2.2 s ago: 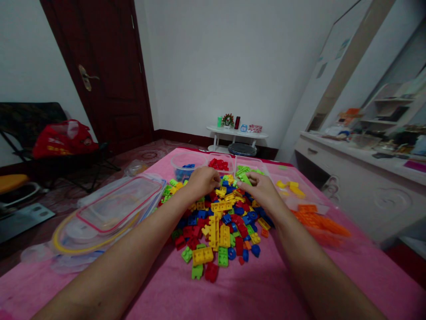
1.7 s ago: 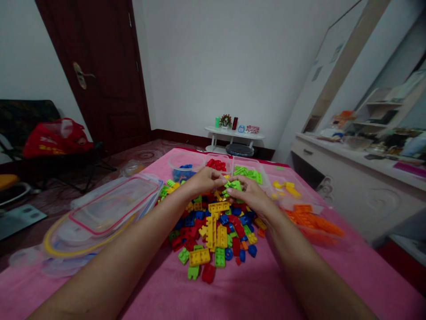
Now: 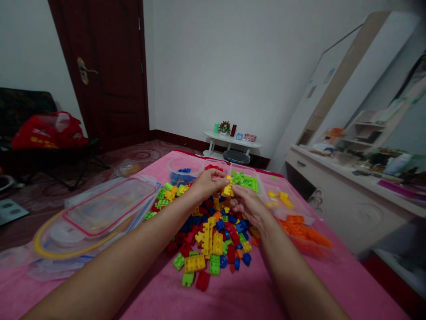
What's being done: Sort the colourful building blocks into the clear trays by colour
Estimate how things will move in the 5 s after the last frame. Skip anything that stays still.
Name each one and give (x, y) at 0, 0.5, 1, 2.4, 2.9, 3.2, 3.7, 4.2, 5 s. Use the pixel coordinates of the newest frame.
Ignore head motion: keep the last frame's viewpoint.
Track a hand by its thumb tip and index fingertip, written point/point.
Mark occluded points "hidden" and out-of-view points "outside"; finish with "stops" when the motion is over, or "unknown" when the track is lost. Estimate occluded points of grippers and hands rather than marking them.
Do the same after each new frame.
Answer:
first bunch of yellow blocks: (228, 188) (266, 179) (280, 198) hidden hidden hidden hidden hidden hidden
left hand: (230, 181)/(226, 178) (236, 190)/(236, 192) (239, 203)/(239, 201) (244, 192)/(243, 191) (232, 215)/(229, 214) (220, 229)/(220, 223) (226, 210)/(222, 204) (227, 179)/(233, 190) (201, 158)/(200, 155)
right hand: (231, 186)/(229, 189) (261, 176)/(263, 184) (282, 190)/(283, 183) (246, 210)/(246, 206) (247, 239)/(237, 228) (243, 227)/(246, 223) (234, 217)/(230, 214) (233, 189)/(233, 178) (236, 187)/(232, 186)

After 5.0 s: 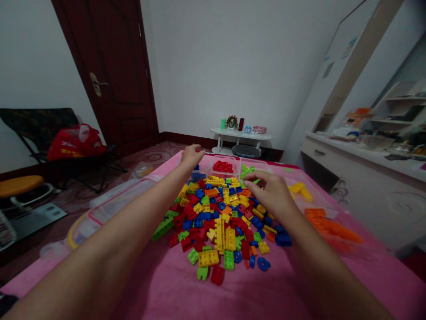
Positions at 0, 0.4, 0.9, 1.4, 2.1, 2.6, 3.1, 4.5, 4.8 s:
bunch of red blocks: hidden hidden hidden hidden (229, 187) (231, 188) (224, 165) hidden hidden
second bunch of yellow blocks: hidden hidden hidden hidden hidden hidden hidden (245, 196) (250, 186)
left hand: (208, 154)/(207, 152) (222, 196)/(225, 190) (217, 196)/(221, 196) (213, 207)/(219, 207) (234, 181)/(235, 185) (236, 178)/(238, 181) unknown
right hand: (245, 182)/(242, 181) (237, 215)/(237, 211) (236, 202)/(231, 195) (244, 220)/(237, 218) (254, 196)/(251, 192) (254, 173)/(253, 166) (264, 173)/(261, 169) (246, 202)/(244, 194) (246, 192)/(246, 185)

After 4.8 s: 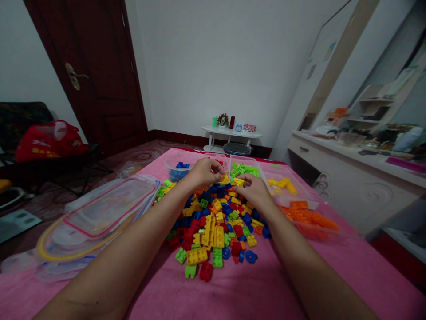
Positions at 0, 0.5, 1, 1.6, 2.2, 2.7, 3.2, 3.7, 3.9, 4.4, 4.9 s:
second bunch of yellow blocks: (238, 182) (235, 183) (280, 182) hidden hidden hidden hidden hidden hidden hidden hidden
second bunch of blue blocks: hidden hidden hidden hidden hidden (226, 176) (223, 183) (214, 186) (214, 186) (218, 177) (224, 181)
left hand: (220, 176)/(224, 175) (230, 178)/(235, 176) (229, 182)/(231, 180) (219, 193)/(226, 187) (224, 197)/(224, 190) (228, 178)/(225, 177) (227, 162)/(233, 180) (212, 193)/(216, 187) (212, 195)/(216, 189) (224, 183)/(226, 178) (227, 166)/(232, 175)
right hand: (235, 188)/(235, 182) (235, 175)/(235, 175) (288, 161)/(282, 168) (238, 195)/(227, 179) (232, 195)/(232, 188) (229, 214)/(231, 210) (229, 185)/(228, 184) (225, 201)/(214, 193) (225, 202)/(215, 195) (232, 181)/(232, 175) (233, 174)/(232, 164)

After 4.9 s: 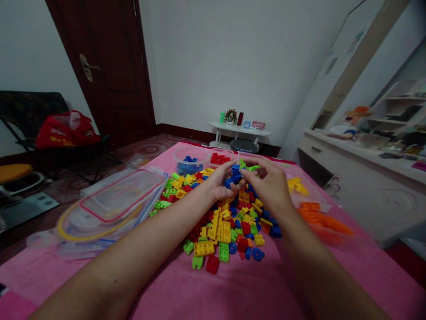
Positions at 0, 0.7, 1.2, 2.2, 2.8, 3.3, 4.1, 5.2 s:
second bunch of blue blocks: (234, 177) (191, 160) hidden hidden hidden hidden hidden hidden
left hand: (238, 163)/(243, 171) (199, 144)/(196, 143) (172, 211)/(190, 193) (154, 199)/(162, 176) (167, 185)/(170, 174) (177, 197)/(186, 188) (229, 194)/(234, 184) (220, 190)/(227, 185)
right hand: (244, 171)/(243, 161) (228, 183)/(224, 177) (189, 248)/(185, 240) (142, 220)/(154, 182) (179, 230)/(180, 233) (182, 231)/(180, 237) (240, 200)/(241, 205) (250, 198)/(241, 185)

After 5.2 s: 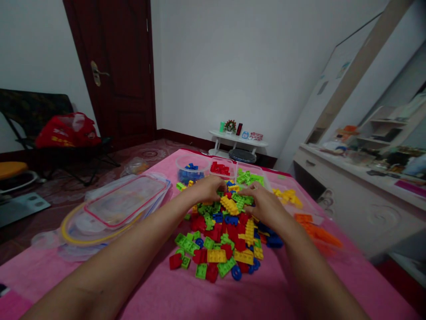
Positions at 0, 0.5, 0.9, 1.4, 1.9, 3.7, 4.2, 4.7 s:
second bunch of green blocks: (243, 199) (244, 188) (242, 190) (241, 194) (248, 177) hidden hidden hidden
third bunch of green blocks: hidden hidden hidden hidden hidden (236, 185) (242, 187) (255, 178)
left hand: (219, 198)/(226, 194) (233, 181)/(233, 178) (237, 177)/(236, 171) (234, 174)/(239, 172) (217, 196)/(221, 182) (237, 178)/(242, 174) (251, 183)/(251, 168) (225, 183)/(228, 177)
right hand: (247, 207)/(239, 194) (241, 186)/(245, 192) (239, 185)/(241, 190) (235, 185)/(236, 188) (249, 173)/(252, 169) (244, 175)/(235, 179) unknown

